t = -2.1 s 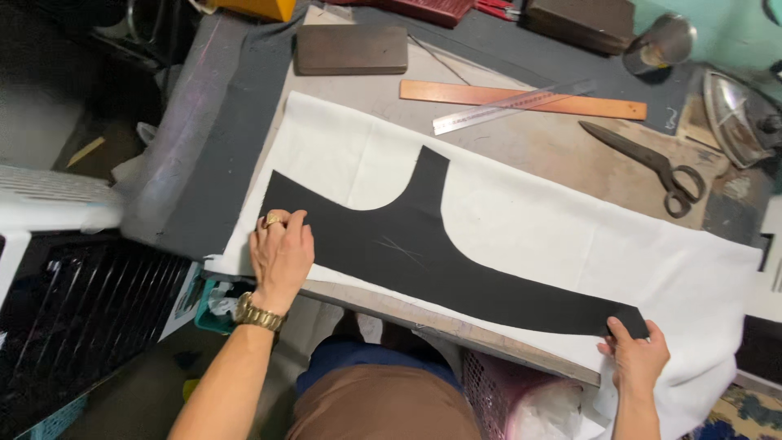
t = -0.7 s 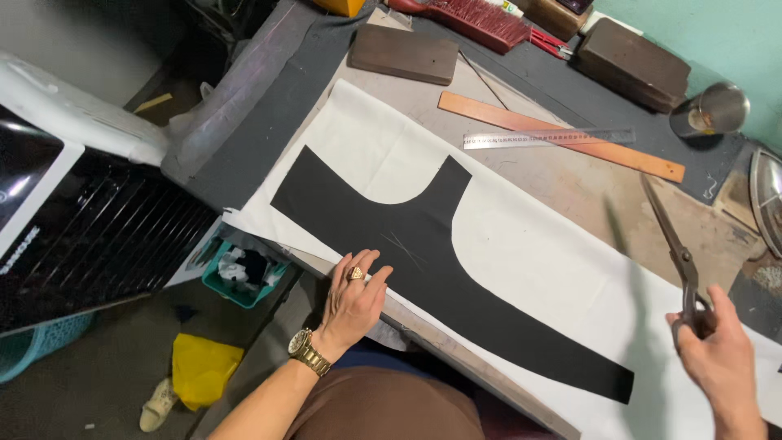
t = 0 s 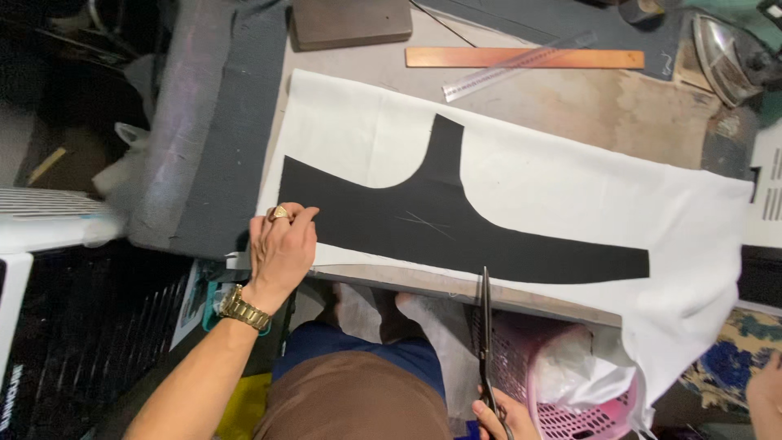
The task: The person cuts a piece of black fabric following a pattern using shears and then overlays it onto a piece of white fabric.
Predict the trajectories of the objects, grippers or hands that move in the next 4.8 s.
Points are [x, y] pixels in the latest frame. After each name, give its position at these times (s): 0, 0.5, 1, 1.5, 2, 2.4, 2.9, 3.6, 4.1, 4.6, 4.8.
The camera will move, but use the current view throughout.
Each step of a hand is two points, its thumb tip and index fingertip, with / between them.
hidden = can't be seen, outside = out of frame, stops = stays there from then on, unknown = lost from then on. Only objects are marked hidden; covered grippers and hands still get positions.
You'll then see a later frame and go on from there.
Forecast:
large metal tailor's shears: [485, 354] [523, 381] [578, 388] [568, 371] [571, 331] [582, 327] [592, 315] [575, 310] [581, 305] [581, 297] [583, 296]
left hand: [303, 223]/[313, 212] [384, 250]/[394, 246] [456, 267]/[471, 261] [460, 269]/[472, 261] [458, 269]/[466, 261] [459, 268]/[467, 260] [456, 269]/[467, 260] [459, 268]/[467, 261] [454, 269]/[465, 260] [447, 268]/[457, 257] [447, 265]/[458, 254]
right hand: [473, 407]/[471, 391] [497, 418]/[491, 420] [555, 409]/[534, 426] [562, 394]/[521, 388] [562, 342]/[521, 335] [575, 337]/[529, 329] [586, 318]/[536, 315] [560, 312]/[518, 309] [569, 293]/[535, 297] stops

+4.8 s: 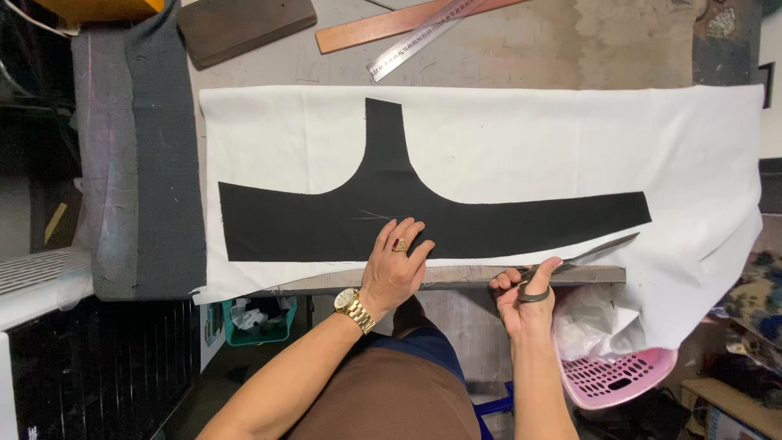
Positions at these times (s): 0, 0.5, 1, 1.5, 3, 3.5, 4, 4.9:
large metal tailor's shears: [569, 263] [566, 266] [551, 364] [725, 169] [721, 162] [683, 149] [729, 154] [571, 338]
left hand: [420, 256]/[427, 244] [307, 225]/[307, 219] [311, 225]/[309, 213] [324, 222]/[323, 209] [399, 195]/[402, 198] [388, 148]/[393, 131] [407, 214]/[398, 180] [486, 255]/[504, 238]
right hand: [560, 257]/[525, 268] [560, 256]/[529, 271] [530, 381]/[519, 381] [698, 205]/[708, 199] [684, 194]/[685, 207] [652, 187]/[664, 183] [683, 188]/[693, 187] [566, 366]/[540, 378]

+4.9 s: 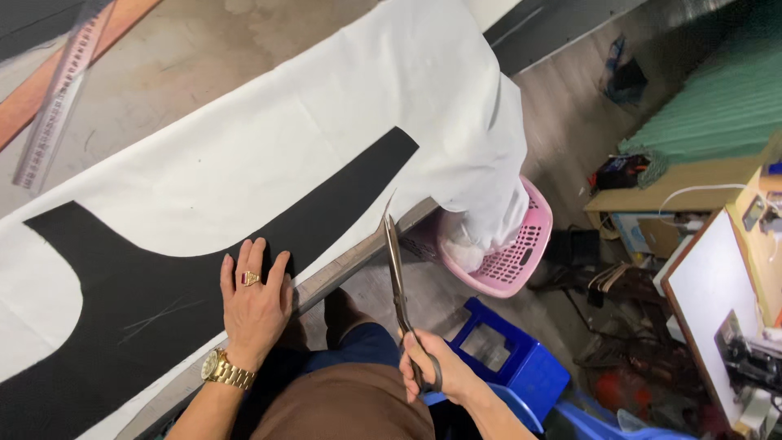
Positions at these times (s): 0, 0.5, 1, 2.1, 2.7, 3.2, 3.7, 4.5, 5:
large metal tailor's shears: [400, 299] [380, 219] [380, 211] [474, 187] [471, 179] [465, 167] [472, 163] [455, 87] [437, 97]
left hand: [283, 279]/[286, 255] [287, 269]/[290, 248] [286, 268]/[290, 248] [287, 278]/[284, 256] [286, 277]/[283, 256] [287, 277]/[284, 256] [291, 272]/[292, 252] [412, 154]/[413, 147] [412, 150]/[410, 150]
right hand: [402, 332]/[395, 352] [367, 231]/[348, 257] [356, 214]/[350, 241] [498, 212]/[502, 226] [493, 206]/[494, 219] [490, 195]/[490, 203] [506, 184]/[500, 194] [505, 87]/[490, 83] [488, 94]/[460, 87]

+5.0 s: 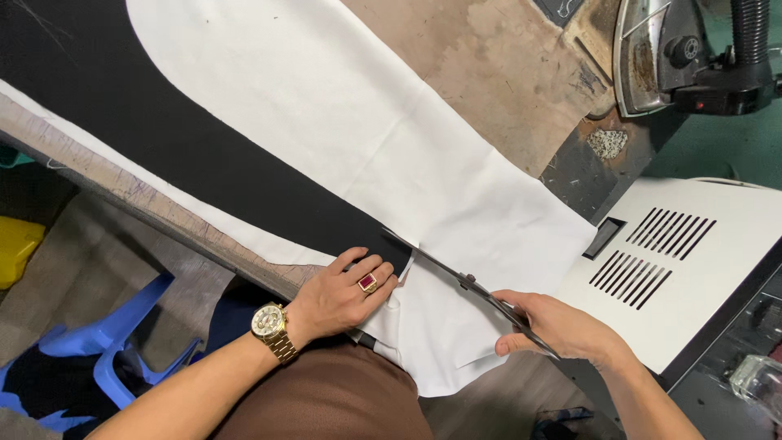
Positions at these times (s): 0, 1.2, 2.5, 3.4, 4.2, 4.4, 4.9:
large metal tailor's shears: [467, 282] [460, 279] [418, 244] [389, 228] [346, 200] [343, 198] [302, 178]
left hand: [390, 281]/[390, 278] [386, 281]/[383, 280] [310, 252]/[318, 256] [324, 255]/[325, 249] [322, 252]/[323, 247] [320, 253]/[322, 248] [288, 266]/[298, 257]
right hand: [489, 346]/[487, 304] [479, 346]/[481, 315] [433, 310]/[450, 286] [405, 297]/[419, 270] [358, 269]/[377, 243] [351, 265]/[375, 247] [308, 242]/[350, 232]

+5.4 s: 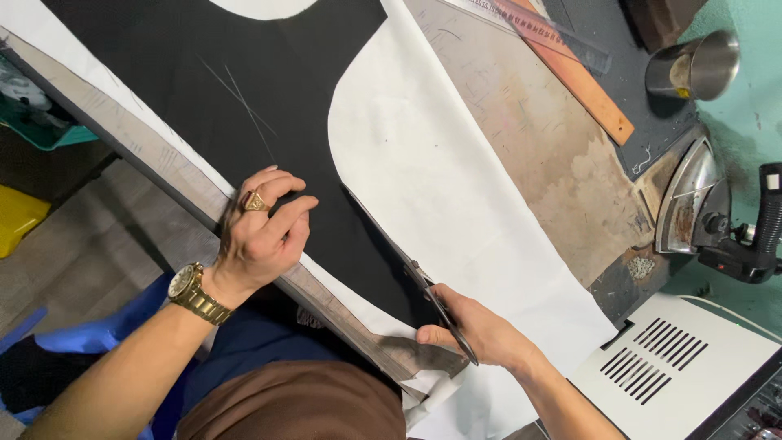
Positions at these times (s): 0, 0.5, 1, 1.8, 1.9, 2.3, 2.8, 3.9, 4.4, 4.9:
large metal tailor's shears: [413, 269] [400, 265] [380, 265] [536, 351] [530, 356] outside [519, 399] [514, 389] [506, 383] [494, 376]
left hand: [295, 202]/[313, 201] [293, 195]/[306, 195] [291, 194]/[305, 195] [419, 333]/[432, 328] [430, 342]/[441, 335] [439, 362]/[446, 356] [452, 366]/[452, 369] [446, 352]/[449, 356] stops
right hand: [414, 332]/[436, 321] [394, 328]/[413, 317] [365, 324]/[386, 317] [509, 390]/[514, 381] [507, 401]/[510, 387] outside outside/[526, 428] outside/[554, 428] outside/[530, 418] outside/[516, 407]

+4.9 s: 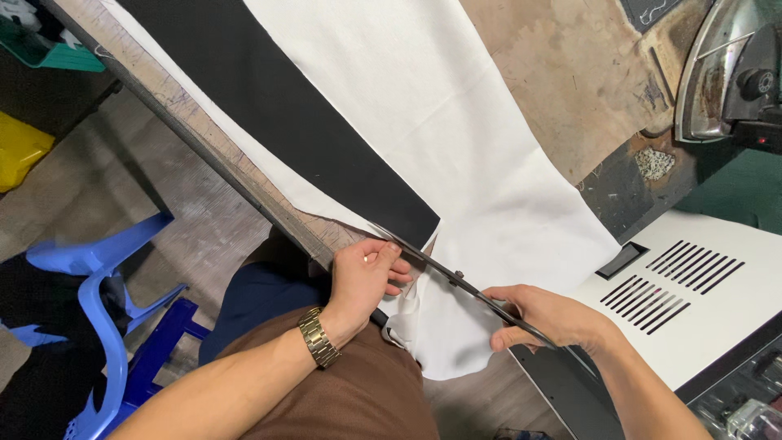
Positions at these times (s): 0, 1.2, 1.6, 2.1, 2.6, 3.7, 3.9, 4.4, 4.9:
large metal tailor's shears: [456, 279] [419, 258] [395, 241] [384, 241] [365, 230] [308, 189] [305, 187] [282, 165] [273, 160]
left hand: [396, 244]/[401, 254] [393, 247]/[400, 255] [394, 252]/[401, 261] [300, 199]/[251, 166] [307, 204]/[260, 169] [263, 162]/[216, 125] [263, 163]/[218, 127] [269, 169]/[229, 133] [195, 116]/[150, 79]
right hand: [483, 349]/[483, 321] [438, 323]/[451, 304] [408, 306]/[432, 292] [409, 300]/[414, 291] [381, 293]/[398, 284] [318, 245]/[340, 250] [315, 244]/[329, 245] [287, 222]/[313, 230] [272, 217]/[304, 225]

